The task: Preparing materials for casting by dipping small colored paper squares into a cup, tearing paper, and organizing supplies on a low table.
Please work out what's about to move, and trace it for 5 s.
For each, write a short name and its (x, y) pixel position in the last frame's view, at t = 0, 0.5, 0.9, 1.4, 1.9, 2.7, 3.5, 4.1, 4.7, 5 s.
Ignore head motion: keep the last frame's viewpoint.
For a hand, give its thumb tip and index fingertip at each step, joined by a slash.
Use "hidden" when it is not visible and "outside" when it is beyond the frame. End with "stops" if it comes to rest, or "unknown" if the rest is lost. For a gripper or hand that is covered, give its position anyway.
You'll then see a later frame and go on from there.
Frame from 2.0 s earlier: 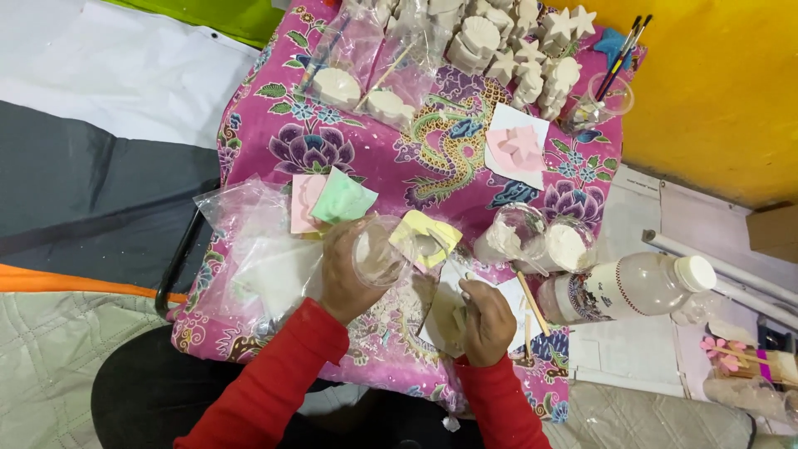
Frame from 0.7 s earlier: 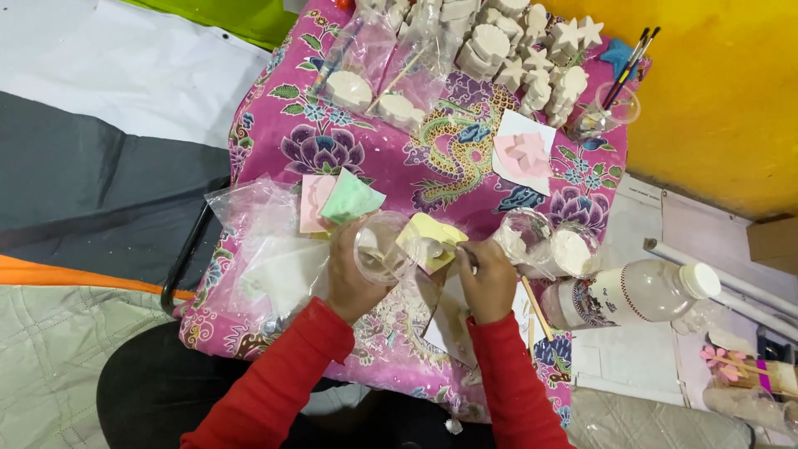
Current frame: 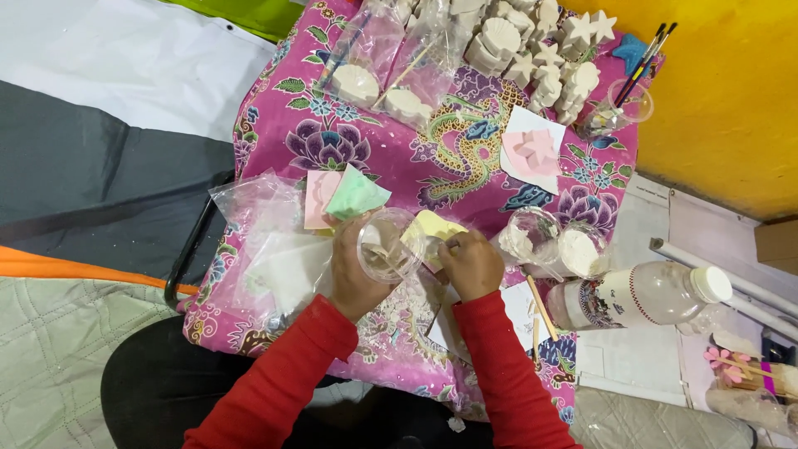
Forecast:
clear plastic mixing cup: (388, 246) (389, 246) (388, 245) (389, 247) (387, 247) (388, 246) (397, 268) stops
plaster-coated spoon: (441, 247) (441, 245) (448, 245) (547, 318) (535, 315) (511, 300) (485, 292) stops
clear plastic spoon: (394, 259) (394, 260) (394, 259) (393, 261) (391, 261) (391, 259) (410, 301) (409, 286) stops
left hand: (415, 255)/(368, 218) (415, 255)/(366, 218) (415, 255)/(368, 216) (411, 260)/(372, 217) (415, 253)/(369, 216) (416, 252)/(370, 216) (424, 288)/(394, 240) (422, 299)/(410, 261) (429, 292)/(405, 262) (429, 288)/(408, 261)
right hand: (442, 249)/(452, 249) (454, 242)/(454, 245) (462, 242)/(464, 246) (549, 320)/(553, 328) (535, 316)/(539, 315) (507, 301)/(512, 300) (422, 334)/(431, 296) (410, 309)/(399, 302) (428, 296)/(417, 285) (418, 298)/(416, 292)

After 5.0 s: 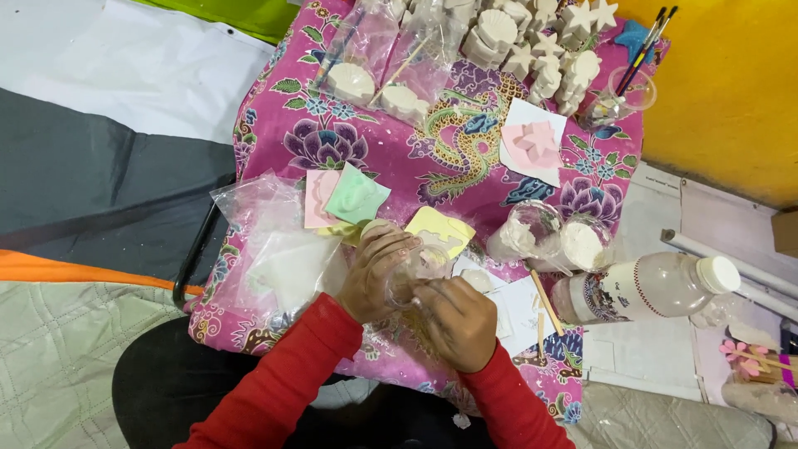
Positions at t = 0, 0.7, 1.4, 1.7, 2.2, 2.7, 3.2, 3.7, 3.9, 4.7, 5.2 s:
clear plastic mixing cup: (401, 264) (401, 264) (396, 263) (397, 261) (397, 255) (367, 235) (369, 237) (374, 237) (374, 239) (397, 263) (395, 260)
clear plastic spoon: (414, 281) (413, 276) (411, 278) (425, 276) (443, 273) (472, 252) (448, 258) (451, 258) (450, 259) (406, 275) (404, 272)
left hand: (431, 283)/(408, 256) (430, 290)/(405, 246) (422, 283)/(399, 253) (419, 274)/(416, 252) (423, 267)/(434, 251) (396, 230)/(342, 208) (402, 229)/(346, 206) (406, 235)/(352, 208) (410, 237)/(353, 207) (419, 276)/(394, 240) (417, 278)/(403, 238)
right hand: (419, 293)/(416, 287) (422, 290)/(414, 282) (421, 291)/(416, 285) (412, 294)/(408, 294) (468, 275)/(457, 270) (520, 266)/(509, 257) (459, 268)/(453, 261) (465, 270)/(457, 263) (464, 274)/(456, 266) (412, 284)/(406, 287) (405, 294)/(404, 293)

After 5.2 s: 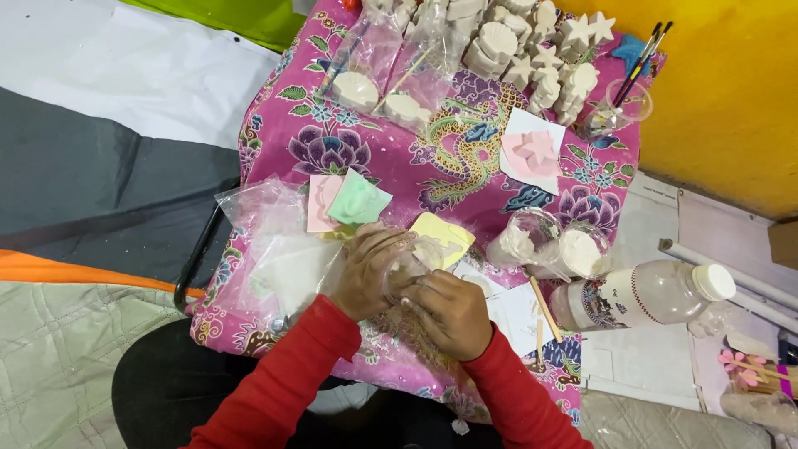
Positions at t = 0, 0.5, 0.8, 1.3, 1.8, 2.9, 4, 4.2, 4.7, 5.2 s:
clear plastic mixing cup: (397, 263) (394, 256) (380, 246) (376, 243) (378, 244) (381, 244) (388, 246) (388, 248) (382, 241) (357, 247)
clear plastic spoon: (405, 274) (441, 262) (468, 257) (449, 260) (452, 259) (470, 260) (474, 256) (415, 259) (503, 251) (539, 260)
left hand: (418, 281)/(404, 241) (425, 267)/(414, 235) (407, 249)/(366, 212) (411, 248)/(359, 212) (414, 248)/(361, 211) (415, 250)/(364, 212) (415, 265)/(368, 218) (416, 264)/(369, 215) (412, 256)/(361, 207) (396, 263)/(327, 209)
right hand: (407, 297)/(406, 296) (475, 269)/(465, 264) (521, 275)/(509, 268) (465, 278)/(456, 271) (470, 278)/(462, 271) (483, 275)/(476, 269) (510, 302)/(505, 287) (447, 282)/(441, 268) (507, 274)/(504, 260) (443, 272)/(440, 275)

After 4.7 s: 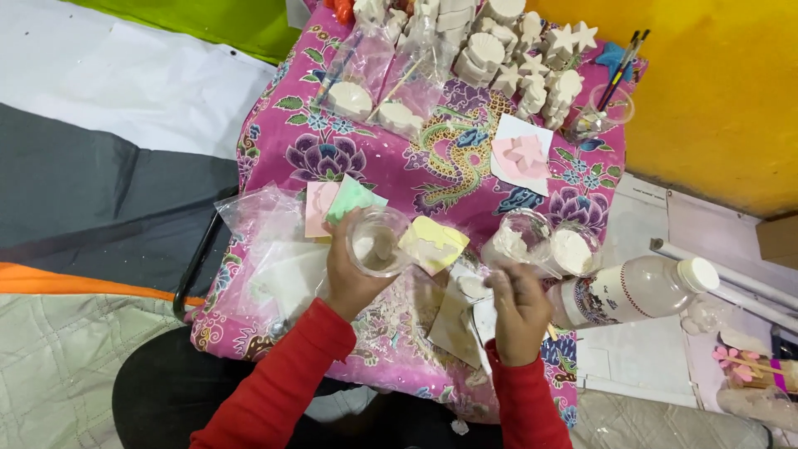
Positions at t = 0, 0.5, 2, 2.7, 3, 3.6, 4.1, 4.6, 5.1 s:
clear plastic mixing cup: (379, 243) (355, 248) (477, 218) (475, 220) stops
clear plastic spoon: (496, 253) (531, 263) stops
white cardboard piece: (519, 324) (519, 324) (519, 324) (519, 324) (519, 324) (519, 324) (511, 313) (511, 326) (501, 332)
left hand: (409, 258)/(359, 211) (393, 265)/(326, 212) (488, 248)/(462, 184) (462, 262)/(443, 188) (405, 253)/(397, 206) (380, 276)/(375, 251) (450, 351)/(450, 334) stops
right hand: (500, 274)/(497, 261) (439, 275)/(436, 278) (429, 347)/(418, 326) (438, 350)/(426, 323) (471, 343)/(466, 333) (526, 335)/(531, 320) (499, 330)/(515, 315) (519, 338)/(516, 330) (528, 332)/(534, 325)

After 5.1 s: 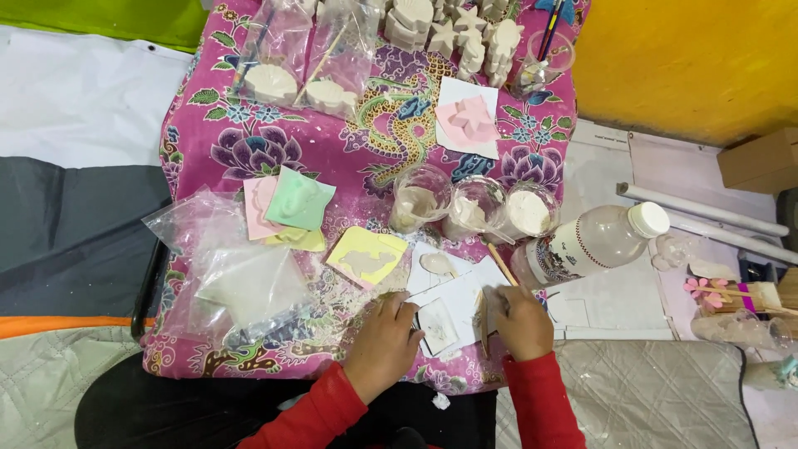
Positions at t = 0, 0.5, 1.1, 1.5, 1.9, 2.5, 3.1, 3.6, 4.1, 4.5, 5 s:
white cardboard piece: (458, 308) (453, 318) (459, 315) (464, 321) (476, 300) (490, 303) (457, 296) (437, 323) (445, 339) (421, 347) (421, 347)
left hand: (418, 334)/(414, 310) (422, 333)/(417, 310) (426, 325)/(426, 302) (422, 324)/(430, 301) (438, 319)/(439, 298) (431, 320)/(433, 321) (335, 264)/(330, 241) (335, 249)/(337, 239) (333, 252)/(337, 238) (338, 253)/(339, 239) (337, 268)/(346, 250)
right hand: (494, 301)/(500, 293) (466, 267)/(470, 264) (488, 279)/(480, 264) (499, 293)/(492, 289) (519, 291)/(517, 277) (576, 290)/(522, 286) (477, 319)/(476, 290) (458, 312)/(463, 294) (498, 328)/(504, 337) (428, 288)/(426, 278) (397, 276)/(405, 251)

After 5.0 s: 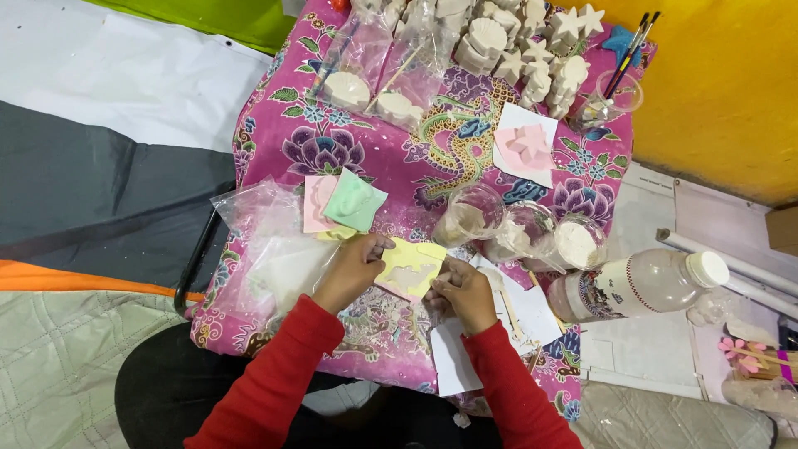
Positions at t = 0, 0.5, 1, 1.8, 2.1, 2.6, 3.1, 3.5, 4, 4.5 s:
white cardboard piece: (461, 357) (461, 357) (461, 357) (472, 352) (476, 355) (443, 332) (489, 293) (425, 383) (481, 314) (463, 306)
left hand: (383, 268)/(392, 251) (377, 261)/(383, 243) (376, 262)/(380, 244) (373, 257)/(373, 235) (371, 258)/(373, 234) (370, 262)/(377, 240) (369, 262)/(377, 247) stops
right hand: (438, 283)/(446, 260) (435, 264)/(442, 242) (460, 288)/(457, 264) (479, 356)/(516, 322) (496, 357)/(523, 327) (486, 373)/(473, 353) (529, 318)/(522, 304) (475, 380)/(475, 374) (496, 327)/(501, 322) (505, 322)/(509, 311)

